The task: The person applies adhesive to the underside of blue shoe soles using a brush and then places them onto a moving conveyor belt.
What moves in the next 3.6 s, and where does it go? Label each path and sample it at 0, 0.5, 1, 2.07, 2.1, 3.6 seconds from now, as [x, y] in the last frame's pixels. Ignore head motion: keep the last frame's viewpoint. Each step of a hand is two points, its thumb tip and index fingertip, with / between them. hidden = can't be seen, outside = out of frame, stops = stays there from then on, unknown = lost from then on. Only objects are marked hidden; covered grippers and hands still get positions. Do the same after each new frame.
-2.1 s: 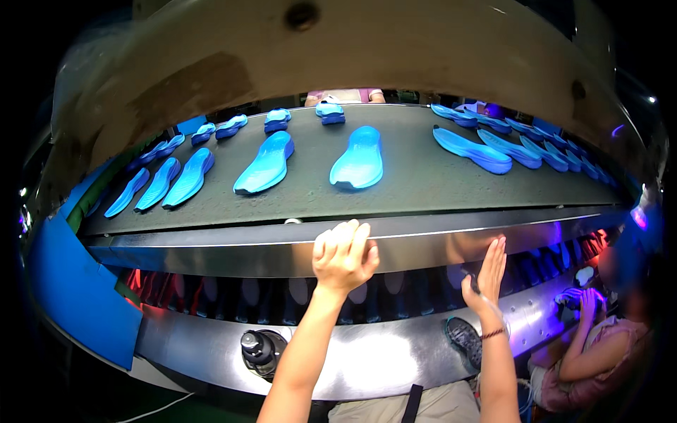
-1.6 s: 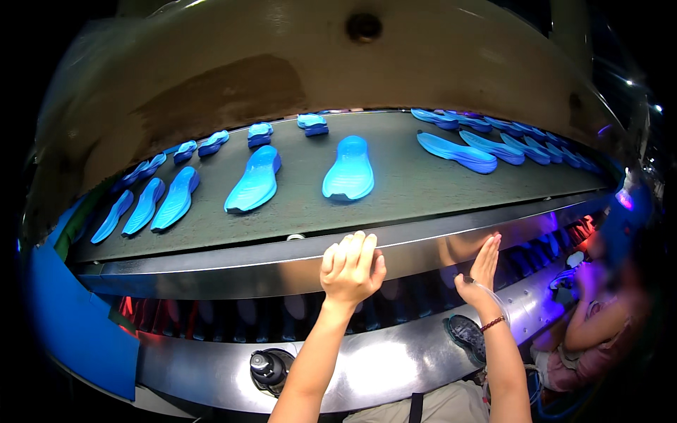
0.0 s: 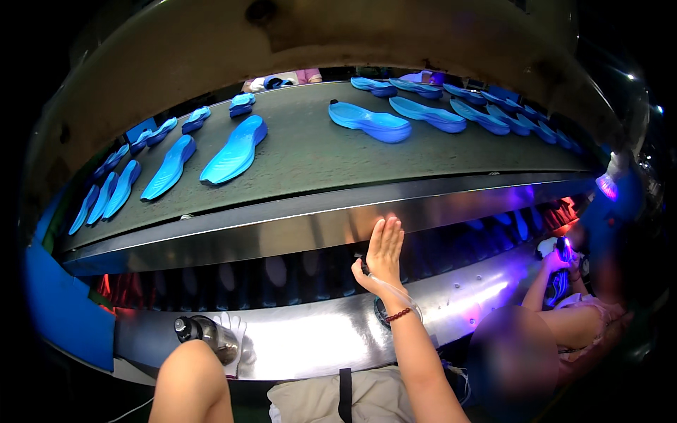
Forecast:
black glue brush with hose: [363, 264] [371, 263] hidden hidden hidden [339, 258]
right hand: [363, 258]/[384, 219] [370, 258]/[395, 218] [369, 251]/[390, 215] [347, 251]/[369, 214] [348, 252]/[369, 215] [340, 258]/[359, 222]

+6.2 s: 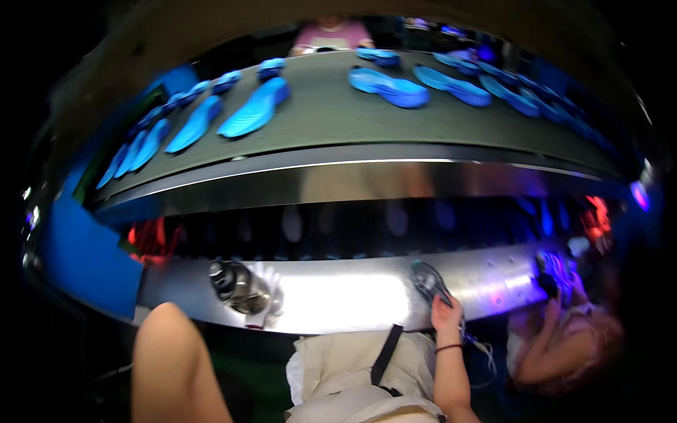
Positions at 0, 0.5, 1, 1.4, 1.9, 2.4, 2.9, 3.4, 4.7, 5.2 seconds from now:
blue shoe sole: [388, 88] [388, 88] [388, 88] [384, 85] [352, 169] [384, 298] [356, 286] [368, 299] [371, 277] [338, 263]
black glue brush with hose: [442, 295] [451, 288] [455, 288] [462, 287] [473, 274] [431, 270] [378, 312] [378, 297] [424, 300] [431, 308]
right hand: [450, 294]/[445, 292] [462, 289]/[455, 286] [468, 290]/[461, 285] [461, 284]/[460, 276] [474, 274]/[472, 264] [427, 270]/[424, 261] [370, 311]/[368, 300] [371, 300]/[366, 290] [411, 306]/[405, 295] [410, 315]/[403, 304]

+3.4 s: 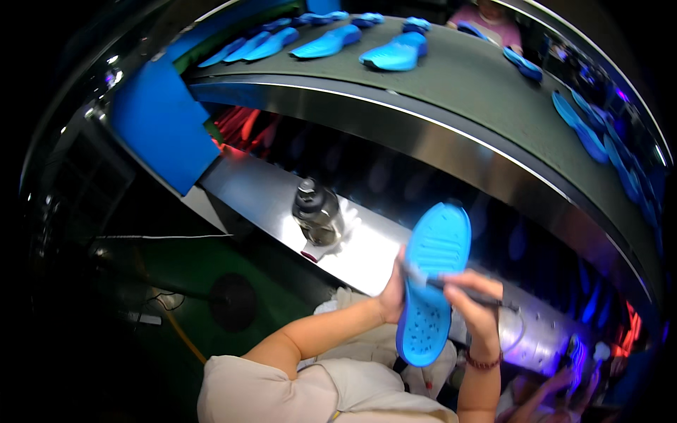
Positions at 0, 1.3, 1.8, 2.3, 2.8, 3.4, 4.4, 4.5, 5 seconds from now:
blue shoe sole: [433, 283] [455, 265] [438, 237] [455, 250] [458, 229] [446, 228] [443, 235] [437, 244] [452, 236]
black glue brush with hose: [460, 290] [499, 315] [495, 326] [500, 313] [496, 324] [492, 323] [488, 316] [481, 322] [496, 326]
left hand: [403, 245]/[452, 261] [427, 226]/[482, 255] [410, 215]/[473, 239] [419, 224]/[480, 241] [423, 207]/[488, 220] [407, 208]/[472, 219] [403, 209]/[469, 218] [398, 212]/[464, 219] [413, 214]/[475, 224]
right hand: [453, 289]/[453, 276] [486, 314]/[487, 302] [476, 322]/[477, 308] [494, 310]/[494, 300] [487, 329]/[490, 317] [482, 326]/[485, 313] [482, 316]/[485, 305] [476, 320]/[479, 310] [487, 326]/[490, 314]

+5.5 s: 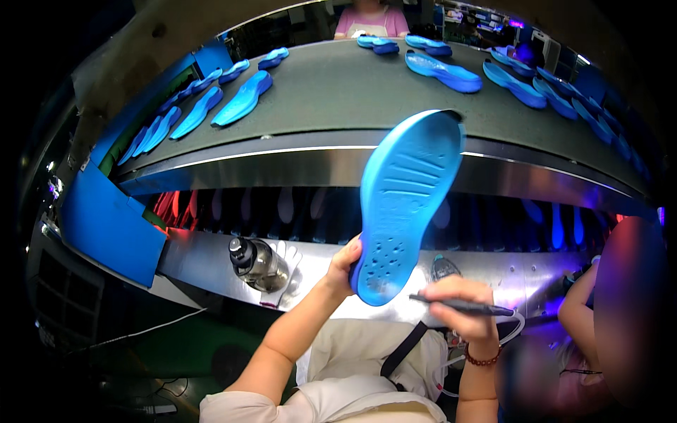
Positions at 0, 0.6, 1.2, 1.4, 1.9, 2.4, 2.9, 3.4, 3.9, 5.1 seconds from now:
blue shoe sole: [404, 206] [426, 282] [402, 282] [391, 266] [375, 264] [376, 260] [364, 237] [401, 216] [430, 233] [424, 291]
black glue brush with hose: [460, 306] [448, 323] [459, 316] [465, 334] [414, 342] [456, 317] [456, 319] [436, 325] [424, 365] [496, 277]
left hand: [357, 241]/[394, 230] [397, 271]/[417, 275] [369, 254]/[394, 267] [343, 230]/[385, 248] [339, 241]/[392, 242] [332, 234]/[394, 227] [322, 211]/[386, 205] [361, 245]/[397, 237] [382, 239]/[420, 243] [388, 279]/[415, 285]
right hand: [426, 316]/[424, 301] [434, 334]/[425, 326] [447, 329]/[443, 315] [447, 340]/[445, 325] [405, 330]/[403, 321] [434, 330]/[432, 318] [446, 326]/[442, 317] [427, 329]/[425, 316] [415, 359]/[411, 348] [481, 275]/[478, 266]

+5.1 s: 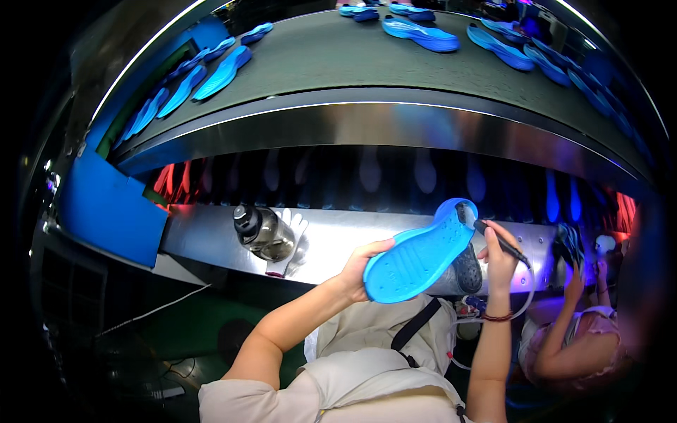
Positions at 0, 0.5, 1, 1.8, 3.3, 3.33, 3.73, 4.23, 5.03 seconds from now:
blue shoe sole: [423, 254] [284, 55] [260, 59] stops
blue shoe sole: [421, 35] [421, 35] [421, 35] [372, 97] [407, 255] [407, 255] [378, 226] [363, 202] [443, 241]
black glue brush with hose: [495, 237] [480, 247] [495, 247] [511, 241] [454, 263] [457, 254] [447, 290] [444, 290] [460, 283]
left hand: [389, 238]/[415, 245] [247, 92]/[284, 70] [433, 29]/[420, 6] [329, 119]/[330, 104] [366, 225]/[418, 227] [367, 224]/[419, 227] [327, 217]/[402, 209] [305, 198]/[381, 181] [400, 228]/[429, 239]
right hand: [480, 235]/[477, 226] [485, 244]/[475, 235] [496, 241]/[490, 233] [506, 241]/[505, 227] [434, 276]/[428, 262] [436, 268]/[431, 255] [433, 293]/[428, 281] [438, 295]/[434, 282] [444, 301]/[436, 287]

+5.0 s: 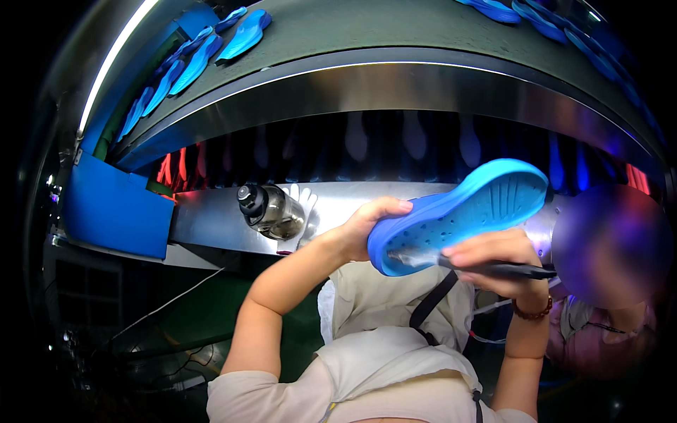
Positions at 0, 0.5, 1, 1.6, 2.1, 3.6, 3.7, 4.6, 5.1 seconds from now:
blue shoe sole: [457, 217] [420, 235] [414, 227] [383, 200] [385, 185] [454, 125] [470, 146] [453, 214] [426, 210]
black glue brush with hose: [476, 265] [491, 275] [479, 233] [461, 284] [466, 277] [489, 279] [478, 301] [509, 258] [492, 239]
left hand: [408, 203]/[441, 213] [386, 205]/[413, 223] [367, 185]/[427, 188] [330, 178]/[388, 159] [321, 159]/[387, 141] [401, 137]/[447, 141] [416, 143]/[455, 155] [419, 195]/[442, 204] [383, 212]/[406, 203]
right hand: [458, 285]/[449, 270] [475, 282]/[466, 268] [457, 241]/[454, 226] [444, 275]/[438, 264] [453, 281]/[450, 265] [465, 288]/[461, 276] [469, 296]/[466, 285] [497, 263]/[487, 249] [506, 234]/[499, 228]

